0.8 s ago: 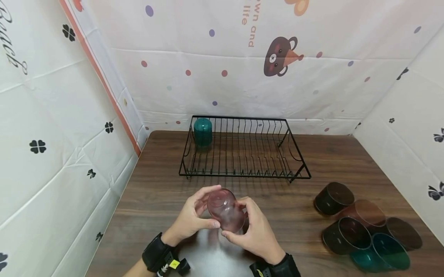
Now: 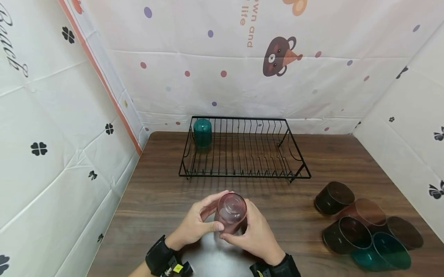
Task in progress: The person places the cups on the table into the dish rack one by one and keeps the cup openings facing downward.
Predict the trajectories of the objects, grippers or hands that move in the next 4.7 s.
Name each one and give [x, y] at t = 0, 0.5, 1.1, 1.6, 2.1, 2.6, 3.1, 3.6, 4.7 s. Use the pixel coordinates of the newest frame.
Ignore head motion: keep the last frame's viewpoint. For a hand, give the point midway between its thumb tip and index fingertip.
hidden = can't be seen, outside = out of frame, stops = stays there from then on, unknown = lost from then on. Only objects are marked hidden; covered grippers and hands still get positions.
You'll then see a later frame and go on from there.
pink translucent cup: [231, 212] [230, 212] [227, 201] [227, 193] [223, 172] [223, 153] [221, 142] [221, 136] [223, 131]
left hand: [226, 210] [228, 212] [226, 196] [225, 188] [220, 168] [221, 148] [219, 138] [221, 131] [224, 127]
right hand: [227, 219] [226, 220] [231, 216] [262, 216] [314, 235] [340, 242] [352, 245] [346, 240] [346, 240]

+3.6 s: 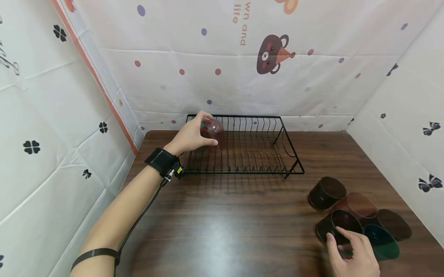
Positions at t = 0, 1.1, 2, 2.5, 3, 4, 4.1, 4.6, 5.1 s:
dark smoky translucent cup: [338, 226] [338, 226] [338, 226] [336, 224] [333, 222] [301, 214] [296, 213] [268, 208] [247, 208]
left hand: [215, 129] [219, 125] [218, 125] [219, 123] [221, 128] [235, 157] [236, 161] [246, 195] [236, 200]
right hand: [339, 233] [338, 233] [338, 232] [339, 232] [336, 231] [304, 225] [298, 224] [271, 221] [249, 223]

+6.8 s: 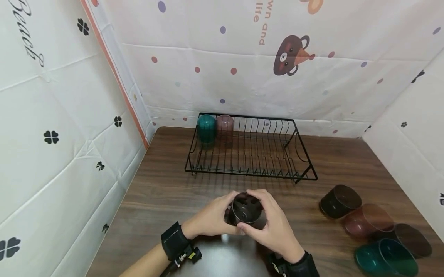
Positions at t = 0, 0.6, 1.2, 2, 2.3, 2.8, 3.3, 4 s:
dark smoky translucent cup: [246, 210] [244, 210] [246, 209] [240, 203] stops
left hand: [248, 217] [248, 219] [246, 214] [232, 199] [231, 197] [232, 198] [232, 198] [236, 200]
right hand: [244, 209] [245, 212] [251, 207] [256, 206] [250, 209] [248, 211] [247, 211] [243, 214]

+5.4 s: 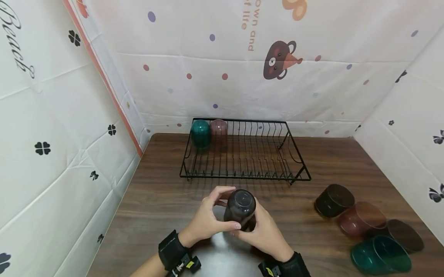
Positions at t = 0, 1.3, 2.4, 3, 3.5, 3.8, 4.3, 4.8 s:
dark smoky translucent cup: [240, 209] [237, 174] [236, 144] [236, 138] [237, 137] [237, 137] [237, 137] [239, 133]
left hand: [239, 208] [235, 169] [236, 138] [239, 131] [240, 133] [241, 133] [241, 133] [240, 127]
right hand: [236, 214] [239, 217] [304, 209] [326, 202] [325, 201] [325, 201] [327, 200] [328, 198]

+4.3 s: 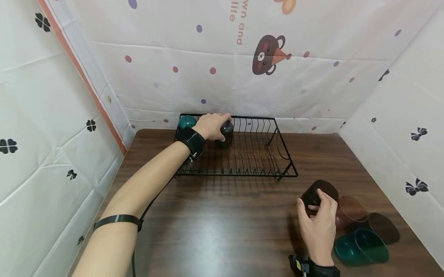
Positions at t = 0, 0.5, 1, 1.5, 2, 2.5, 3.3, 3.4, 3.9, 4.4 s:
dark smoky translucent cup: [320, 194] [320, 193] [319, 194] [319, 193] [309, 195] [294, 197] [265, 198] [263, 199] [245, 200] [225, 205]
left hand: [229, 129] [228, 124] [228, 126] [228, 129] [226, 135] [224, 145] [242, 206] [240, 210] [225, 207] [225, 211]
right hand: [313, 196] [314, 195] [320, 196] [320, 195] [311, 198] [295, 203] [266, 207] [263, 207] [245, 213] [226, 221]

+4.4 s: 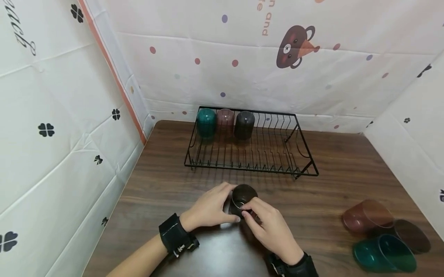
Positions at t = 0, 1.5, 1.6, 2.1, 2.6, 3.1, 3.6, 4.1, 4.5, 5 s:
left hand: [241, 205] [243, 212] [243, 212] [244, 213] [246, 215] [244, 210] [242, 205] [239, 201] [236, 199] [236, 197]
right hand: [243, 215] [245, 203] [244, 204] [245, 205] [249, 208] [257, 203] [260, 201] [259, 202] [258, 204] [256, 204]

